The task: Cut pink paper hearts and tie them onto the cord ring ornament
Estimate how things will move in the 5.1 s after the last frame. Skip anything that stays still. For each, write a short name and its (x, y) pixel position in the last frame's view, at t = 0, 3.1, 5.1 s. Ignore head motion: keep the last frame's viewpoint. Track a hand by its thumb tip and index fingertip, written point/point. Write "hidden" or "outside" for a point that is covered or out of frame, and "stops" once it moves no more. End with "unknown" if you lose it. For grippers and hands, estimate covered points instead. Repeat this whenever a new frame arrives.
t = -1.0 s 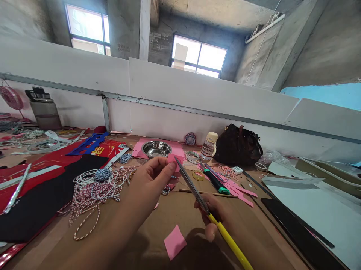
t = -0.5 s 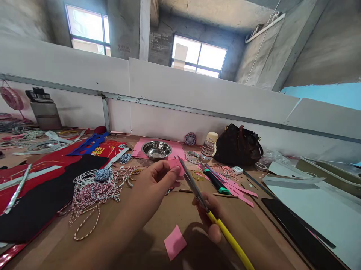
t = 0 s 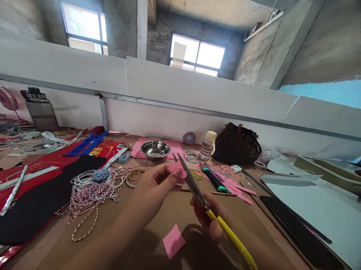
small pink paper cutout: (177, 170) (178, 169) (172, 161)
left hand: (184, 168)/(184, 176) (180, 166)/(179, 182) (176, 161)/(174, 170)

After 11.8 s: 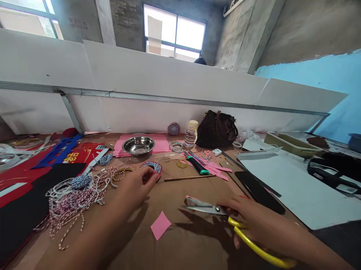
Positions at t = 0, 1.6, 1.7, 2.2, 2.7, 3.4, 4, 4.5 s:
left hand: (161, 173)/(158, 179) (155, 173)/(152, 178) (155, 173)/(152, 178) (156, 174)/(154, 179) (166, 201)/(167, 208) unknown

